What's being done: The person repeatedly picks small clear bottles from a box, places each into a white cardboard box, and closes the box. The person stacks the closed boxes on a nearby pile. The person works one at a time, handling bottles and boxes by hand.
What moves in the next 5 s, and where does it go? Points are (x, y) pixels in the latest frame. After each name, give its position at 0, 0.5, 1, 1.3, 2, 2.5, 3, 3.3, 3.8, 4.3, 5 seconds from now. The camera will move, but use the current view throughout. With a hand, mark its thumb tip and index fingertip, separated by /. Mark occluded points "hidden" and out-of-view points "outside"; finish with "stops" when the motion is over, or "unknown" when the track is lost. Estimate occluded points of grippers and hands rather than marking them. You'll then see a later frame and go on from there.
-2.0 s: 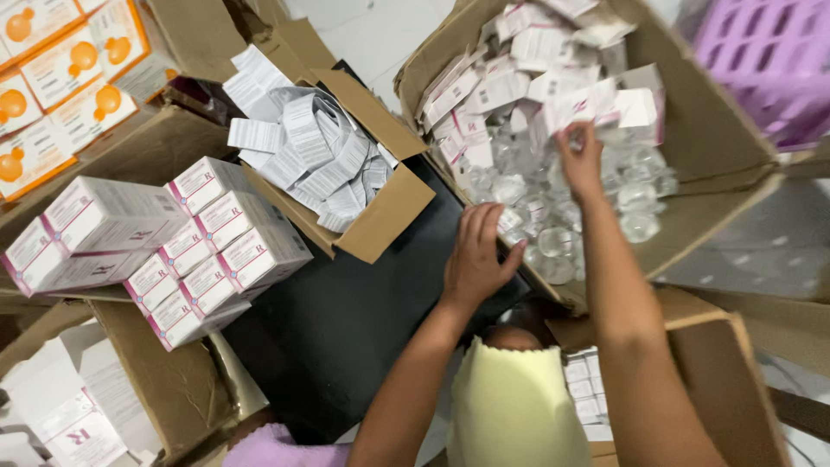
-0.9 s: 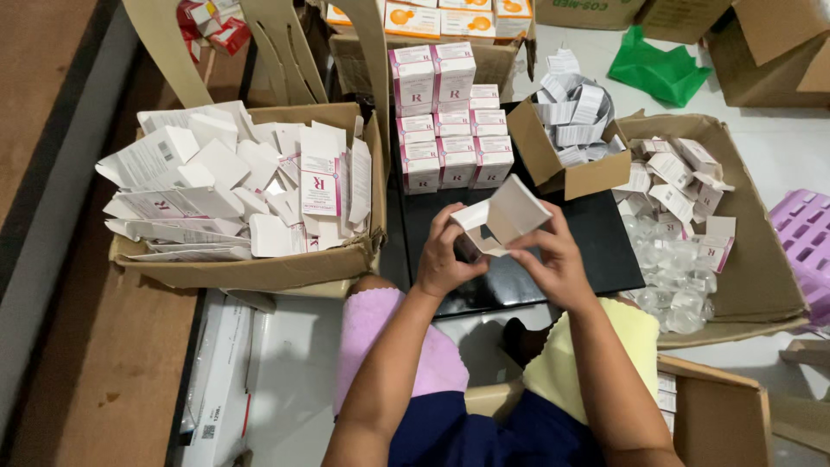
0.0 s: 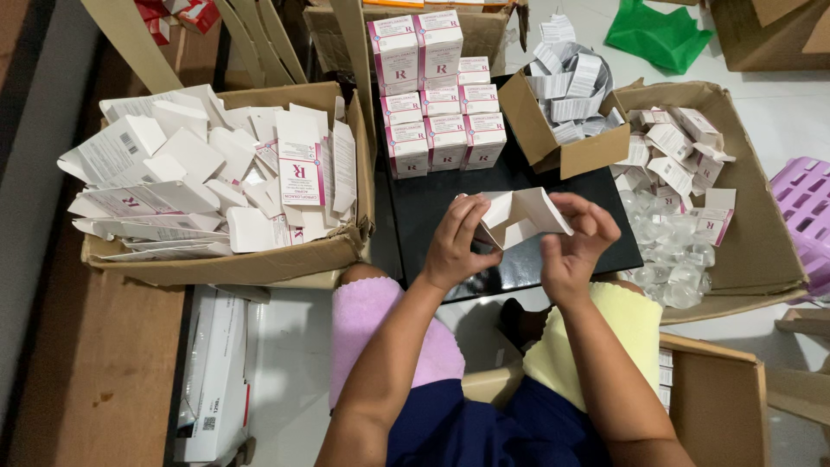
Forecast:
white and pink carton: (516, 218) (499, 219) (504, 219) (503, 214) (471, 206) (480, 200) (483, 204) (482, 208) (475, 207) (479, 216) (475, 223)
left hand: (499, 246)/(487, 203) (508, 252)/(488, 204) (514, 251)/(488, 207) (506, 240)/(478, 186) (487, 229)/(447, 194) (484, 236)/(444, 197) (485, 236)/(471, 211) (481, 239)/(458, 200) (488, 237)/(451, 187) (491, 232)/(458, 196) (492, 242)/(464, 198)
right hand: (537, 234)/(571, 205) (504, 236)/(512, 225) (498, 238)/(508, 226) (495, 240)/(501, 214) (512, 216)/(518, 200) (506, 209)/(516, 182) (507, 222)/(499, 206) (507, 233)/(503, 224) (500, 228)/(498, 219) (501, 229)/(501, 206) (481, 215)/(479, 203)

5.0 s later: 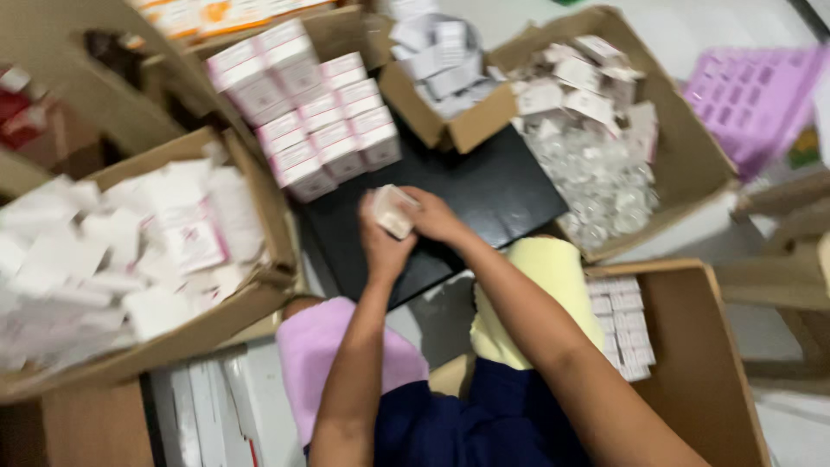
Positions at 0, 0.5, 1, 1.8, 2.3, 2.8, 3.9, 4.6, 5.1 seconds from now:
white and pink carton: (393, 211) (368, 197) stops
small clear bottle: hidden hidden hidden (510, 178) (420, 211) (416, 218) (436, 224) (433, 233) (421, 218)
folded paper leaflet: hidden hidden hidden hidden (442, 33) (465, 141) (426, 210) (436, 244) (424, 229)
left hand: (414, 225)/(370, 191) (507, 229)/(508, 204) (578, 183)/(581, 160) (524, 196)/(506, 175) (437, 225)/(412, 194) (433, 232)/(405, 197) (441, 248)/(408, 211) (441, 253)/(422, 202) (434, 236)/(404, 200)
right hand: (396, 202)/(394, 189) (564, 170)/(565, 158) (559, 228)/(565, 206) (533, 209)/(535, 177) (454, 71)/(437, 57) (478, 129)/(479, 121) (444, 199)/(436, 203) (442, 215)/(434, 213) (439, 217)/(432, 210)

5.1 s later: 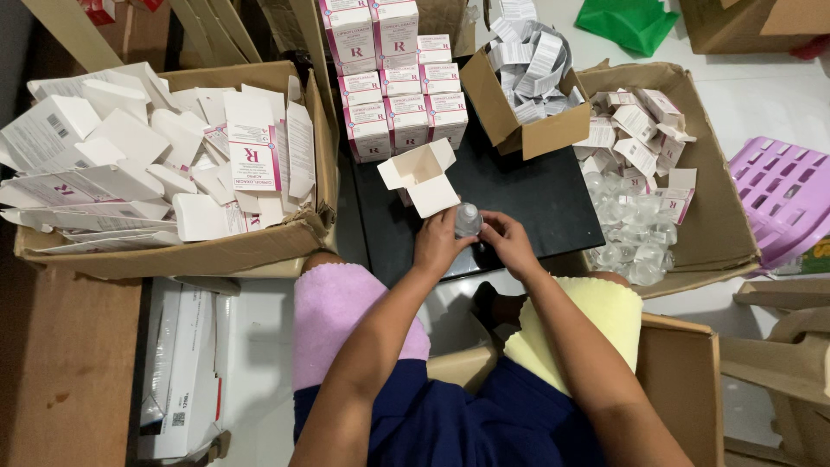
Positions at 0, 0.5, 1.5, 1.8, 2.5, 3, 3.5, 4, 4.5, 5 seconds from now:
white and pink carton: (420, 176) (420, 176) (420, 176) (420, 176) (423, 187) (464, 207) (464, 214) (466, 214) (467, 219) (468, 224)
small clear bottle: (467, 221) (464, 219) (472, 208) (474, 206) (491, 192) (474, 200) (466, 210) stops
folded paper leaflet: (467, 232) (458, 231) (468, 222) (470, 220) (467, 198) (455, 202) hidden hidden hidden hidden
left hand: (476, 241)/(458, 199) (471, 238)/(453, 206) (466, 238)/(447, 197) (470, 248)/(450, 203) (425, 205)/(400, 168) (456, 226)/(439, 193) (454, 230)/(438, 200) (453, 233)/(440, 199) stops
right hand: (483, 225)/(477, 216) (484, 222)/(480, 214) (462, 229)/(491, 197) (465, 224)/(494, 195) (479, 215)/(493, 190) (465, 222)/(485, 198) (462, 235)/(482, 201) (461, 230)/(483, 199) (470, 224)/(476, 200) (486, 217)/(477, 205)

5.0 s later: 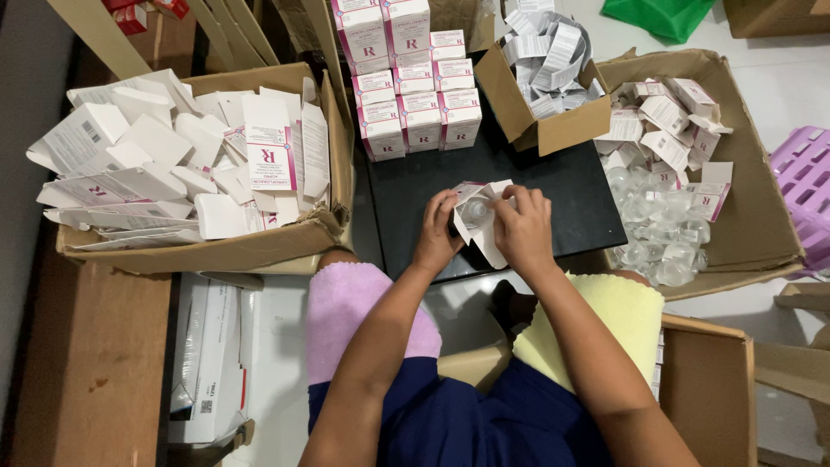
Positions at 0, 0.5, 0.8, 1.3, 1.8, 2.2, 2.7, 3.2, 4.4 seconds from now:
white and pink carton: (481, 219) (482, 223) (483, 224) (482, 217) (481, 217) (473, 200) (473, 204) (476, 201) (481, 206)
small clear bottle: (476, 210) (476, 213) (477, 216) (472, 208) (475, 205) (469, 190) hidden hidden hidden
left hand: (469, 232)/(457, 198) (465, 232)/(463, 197) (467, 234)/(468, 199) (463, 232)/(462, 193) (466, 231)/(460, 192) (463, 214)/(439, 172) (461, 214)/(454, 180) (465, 223)/(460, 183) (468, 226)/(471, 194)
right hand: (498, 212)/(489, 200) (499, 221)/(484, 200) (497, 220)/(481, 200) (487, 238)/(460, 213) (492, 232)/(467, 212) (518, 188)/(520, 168) (476, 240)/(477, 200) (494, 216)/(490, 199) (487, 208)/(490, 194)

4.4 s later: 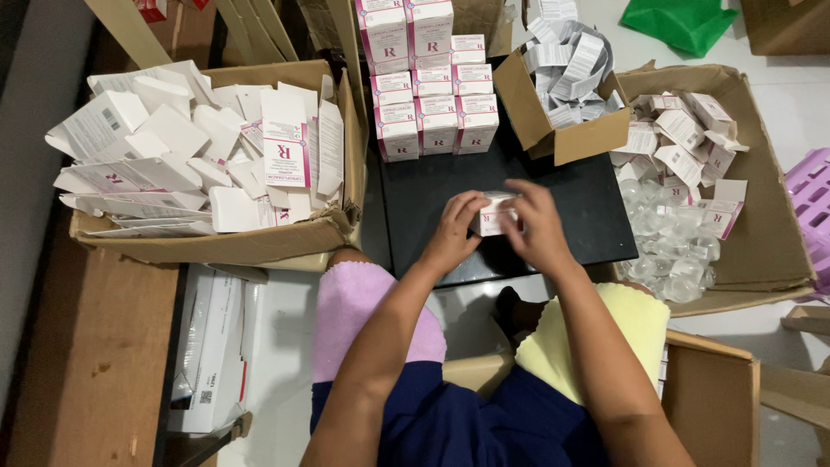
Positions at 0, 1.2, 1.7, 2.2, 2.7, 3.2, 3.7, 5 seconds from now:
white and pink carton: (494, 215) (487, 29) (461, 44) stops
small clear bottle: hidden hidden hidden hidden hidden (573, 243) (443, 225) (429, 221)
white and pink carton: (284, 144) (284, 144) (284, 144) (284, 144) (284, 144) (284, 144) (284, 144) (361, 141)
left hand: (480, 234)/(486, 203) (465, 195)/(455, 165) (602, 227)/(613, 203) (658, 252)/(668, 240) (655, 247)/(665, 231) (580, 259)/(581, 217) (468, 238)/(432, 196) (341, 193)/(317, 168)
right hand: (502, 218)/(506, 204) (488, 47)/outside (681, 172)/(704, 138) (641, 271)/(654, 262) (654, 261)/(664, 258) (590, 243)/(592, 221) (562, 131)/(573, 130) (461, 229)/(460, 193)

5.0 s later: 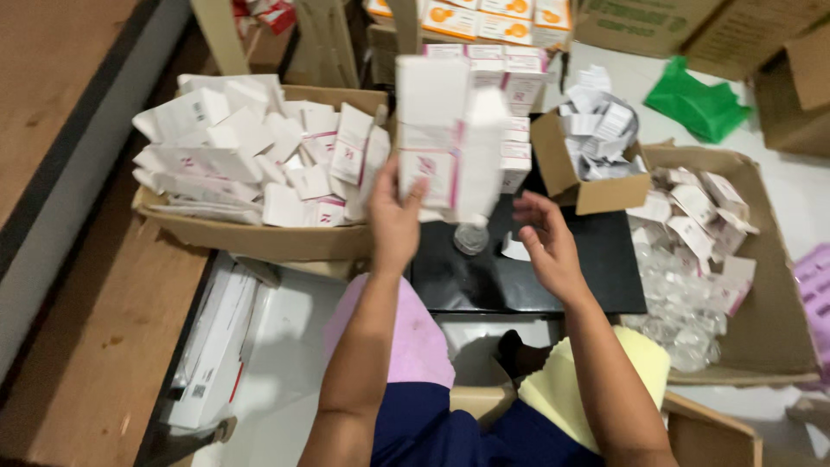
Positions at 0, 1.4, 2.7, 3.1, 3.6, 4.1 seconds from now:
folded paper leaflet: (516, 248) (516, 248) hidden hidden (544, 242) (537, 240)
white and pink carton: (445, 140) (520, 240) (514, 264) (542, 255) (447, 181) (457, 190)
left hand: (424, 179)/(408, 155) (524, 269)/(512, 212) (519, 280)/(503, 214) (513, 290)/(528, 217) (466, 211)/(440, 181) (488, 248)/(460, 220)
right hand: (523, 229)/(525, 198) (546, 240)/(547, 220) (541, 267)/(541, 250) (572, 226)/(553, 224) (537, 268)/(544, 240) (521, 265)/(536, 244)

